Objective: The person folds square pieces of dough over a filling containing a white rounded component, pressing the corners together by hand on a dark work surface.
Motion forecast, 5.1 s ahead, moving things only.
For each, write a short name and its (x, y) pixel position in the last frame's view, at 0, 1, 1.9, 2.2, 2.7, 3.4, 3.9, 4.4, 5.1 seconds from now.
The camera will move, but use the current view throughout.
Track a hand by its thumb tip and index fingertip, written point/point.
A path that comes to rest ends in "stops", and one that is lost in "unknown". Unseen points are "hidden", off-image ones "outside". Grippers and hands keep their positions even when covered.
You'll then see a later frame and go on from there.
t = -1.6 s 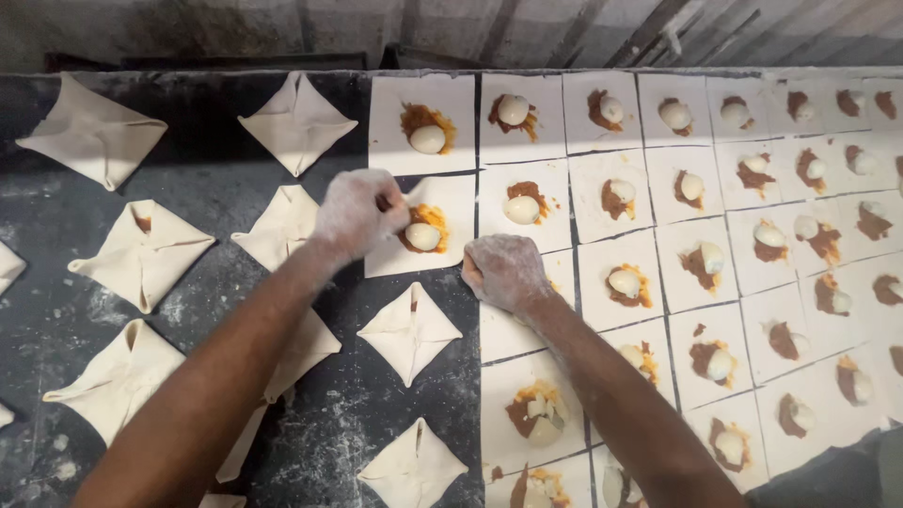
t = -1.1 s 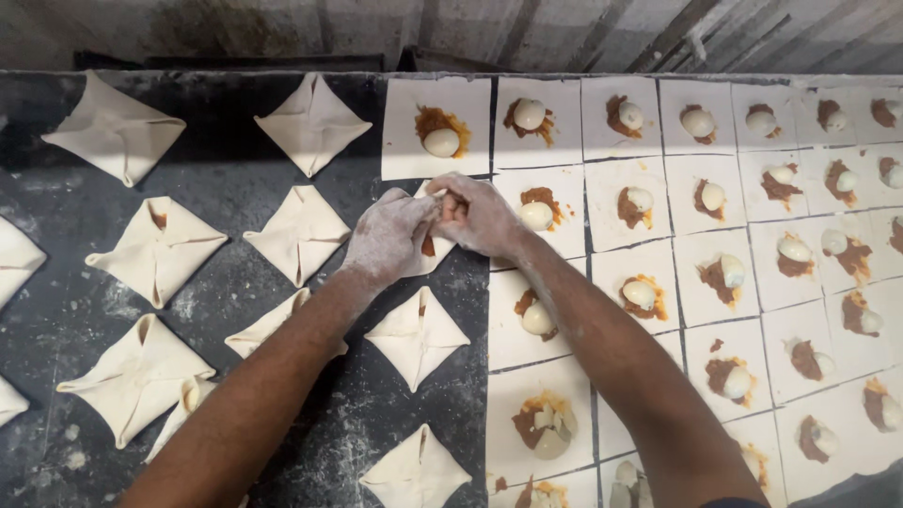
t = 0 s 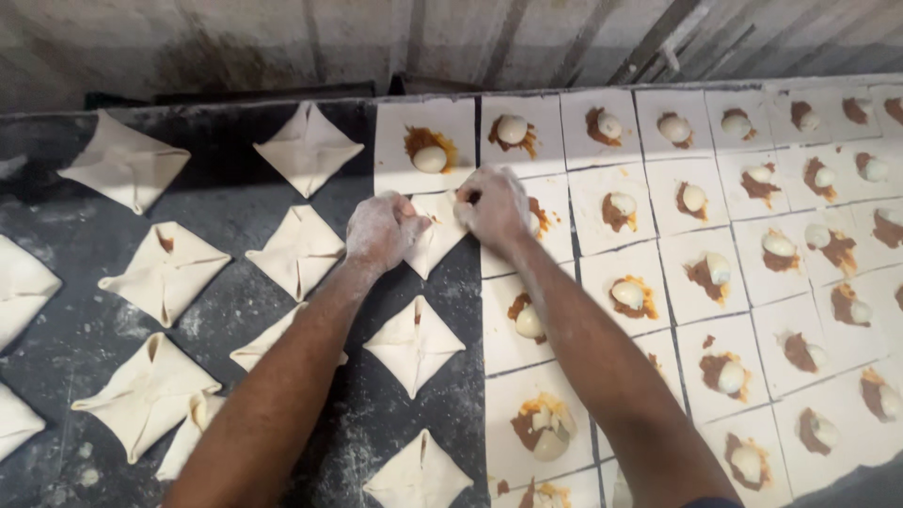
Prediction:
dough square with egg filling: (425, 147) (424, 151) (423, 141) (418, 138) (433, 144) (433, 131) (430, 133) (423, 134) hidden
left hand: (425, 220)/(414, 222) (391, 109)/(379, 112) (422, 140)/(423, 131) (389, 194)/(384, 198) (432, 149)/(425, 137) (428, 131)/(420, 134) (423, 119)/(416, 121) (344, 273)/(342, 260) outside
right hand: (466, 207)/(464, 207) (470, 179)/(476, 184) (426, 140)/(427, 122) (440, 134)/(426, 126) (449, 144)/(431, 145) (457, 93)/(452, 97) (467, 176)/(460, 173) (390, 165)/(416, 107) outside

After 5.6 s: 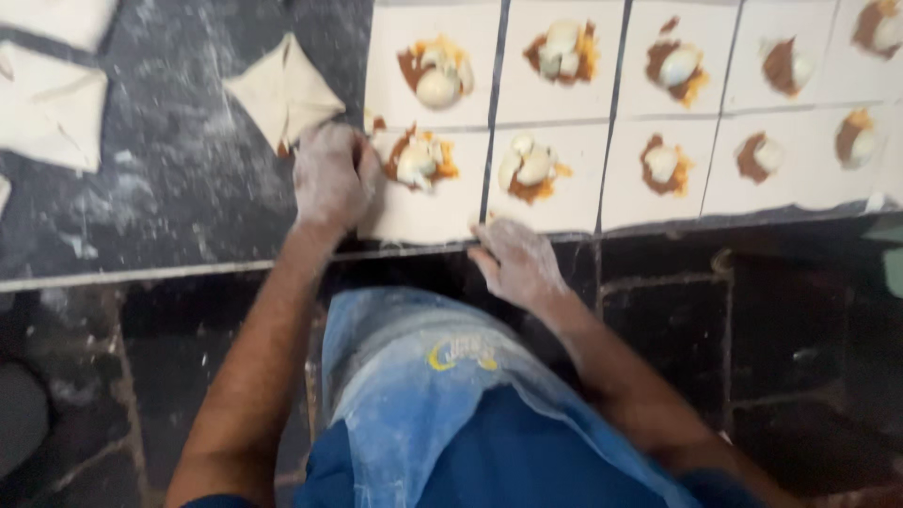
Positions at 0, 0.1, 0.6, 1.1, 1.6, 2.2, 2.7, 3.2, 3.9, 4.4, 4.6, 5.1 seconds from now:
dough square with egg filling: (423, 181) (421, 173) (420, 174) (401, 183) (410, 199) (433, 196) (423, 191) (413, 199) (432, 186) (421, 190) (419, 192) (434, 214)
left hand: (368, 148)/(361, 147) (356, 141)/(354, 126) (371, 137)/(368, 137) (367, 153)/(359, 126) (368, 150)/(365, 132) (400, 197)/(402, 187) (390, 203)/(405, 178) (344, 244)/(361, 226) (410, 178)/(396, 179) (409, 179)/(397, 178) (407, 177)/(396, 168) (428, 215)/(404, 195)
right hand: (473, 255)/(475, 229) (475, 249)/(479, 222) (464, 214)/(465, 197) (399, 182)/(387, 125) (405, 249)/(394, 200) (444, 244)/(447, 235) (416, 204)/(413, 184) (411, 201)/(410, 189) (476, 159)/(478, 156) (421, 231)/(404, 204) (438, 226)/(417, 201) (596, 194)/(606, 198)

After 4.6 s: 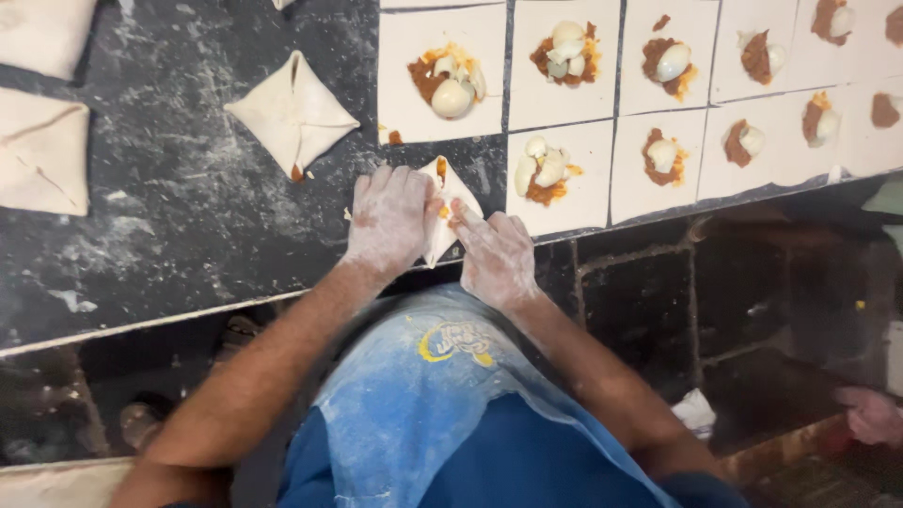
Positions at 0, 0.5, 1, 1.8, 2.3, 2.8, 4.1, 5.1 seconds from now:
dough square with egg filling: (443, 210) (452, 231) (238, 198) stops
dough square with egg filling: (557, 175) (557, 175) (562, 178) (568, 184) (556, 182) (558, 188) (567, 176) (402, 106)
left hand: (435, 197)/(422, 189) (463, 235)/(436, 216) (514, 163)/(504, 157) (582, 174)/(592, 154) (570, 165)/(554, 135) (564, 241)/(567, 234) (577, 169)/(572, 171) (425, 90)/(392, 92)
right hand: (470, 244)/(451, 222) (620, 200)/(630, 204) (623, 232)/(625, 217) (601, 189)/(598, 181) (590, 188)/(589, 154) (593, 186)/(590, 180) (586, 222)/(577, 203) (643, 158)/(640, 149)

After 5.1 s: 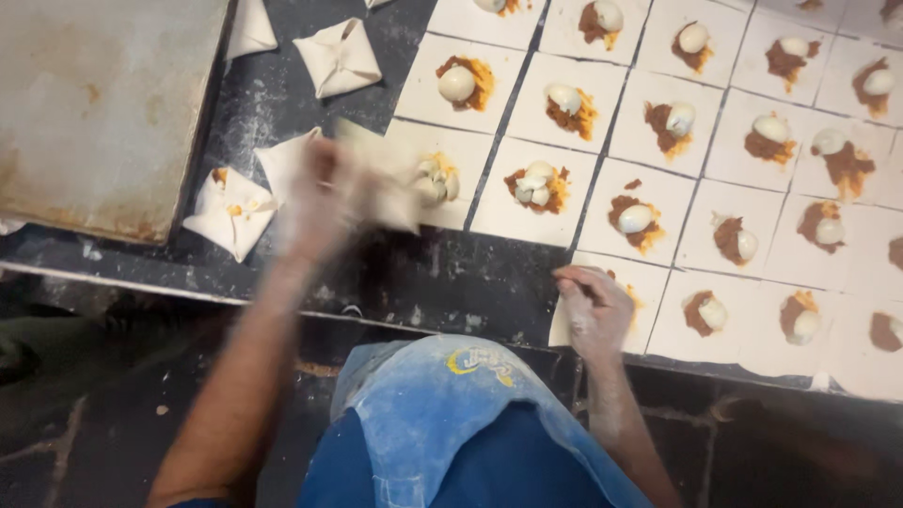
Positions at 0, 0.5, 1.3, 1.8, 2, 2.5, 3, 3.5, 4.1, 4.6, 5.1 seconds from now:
dough square with egg filling: (375, 178) (260, 87) stops
dough square with egg filling: (437, 176) (429, 167) (432, 153) (415, 164) (412, 165) (443, 157) (429, 156) stops
dough square with egg filling: (460, 85) (460, 85) (460, 85) (460, 85) (460, 85) (460, 85) (460, 85) (460, 85) (468, 85) (452, 82) (479, 79)
left hand: (365, 165)/(348, 161) (402, 131)/(392, 137) (410, 157)/(411, 142) (362, 195)/(373, 187) (354, 201)/(366, 190) (428, 151)/(421, 142) (421, 146)/(413, 145) (410, 119)/(406, 116) (454, 61)/(455, 60) (401, 94)/(396, 96) (464, 72)/(459, 70)
right hand: (562, 281)/(562, 272) (461, 221)/(465, 223) (428, 169)/(430, 141) (427, 165)/(429, 159) (428, 160)/(429, 158) (468, 128)/(467, 130) (443, 172)/(443, 170) (451, 183)/(443, 163) (481, 84)/(475, 87) (468, 71)/(466, 68) (526, 61)/(522, 66)

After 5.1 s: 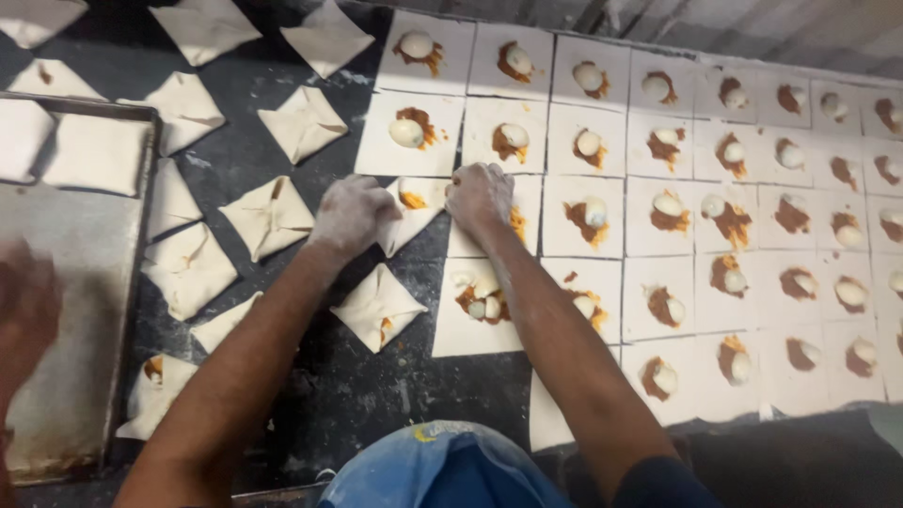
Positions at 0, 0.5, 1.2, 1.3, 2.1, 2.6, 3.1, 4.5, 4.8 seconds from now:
dough square with egg filling: (478, 306) (478, 306) (478, 306) (493, 309) (545, 381) (520, 382) (530, 360) (512, 364) (517, 373)
left hand: (397, 217)/(392, 214) (391, 200)/(383, 200) (440, 273)/(438, 275) (452, 266)/(443, 268) (507, 370)/(511, 366) (463, 433)/(468, 416) (504, 357)/(494, 355) (491, 363)/(487, 360) (494, 359)/(488, 356)
right hand: (451, 191)/(448, 194) (406, 229)/(399, 204) (525, 354)/(531, 329) (528, 346)/(528, 338) (518, 367)/(512, 358) (511, 372)/(508, 367) (544, 321)/(542, 310) (513, 379)/(510, 368) (529, 402)/(503, 377)

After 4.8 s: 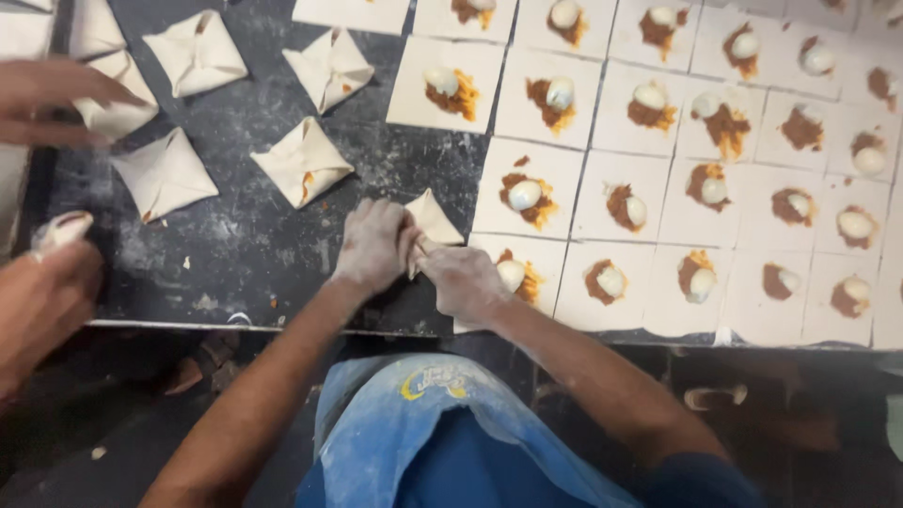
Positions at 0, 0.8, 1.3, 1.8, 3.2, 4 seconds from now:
dough square with egg filling: (427, 233) (323, 246) (207, 254) (196, 250) (226, 256) (226, 256)
dough square with egg filling: (446, 86) (443, 81) (403, 178) (379, 176) (421, 180) (433, 232)
left hand: (412, 223)/(406, 219) (309, 240)/(291, 223) (167, 255)/(160, 242) (184, 261)/(174, 249) (399, 134)/(390, 132) (418, 250)/(420, 243)
right hand: (445, 273)/(423, 246) (483, 133)/(485, 140) (414, 219)/(422, 213) (205, 252)/(212, 243) (434, 234)/(441, 235) (427, 241)/(422, 208)

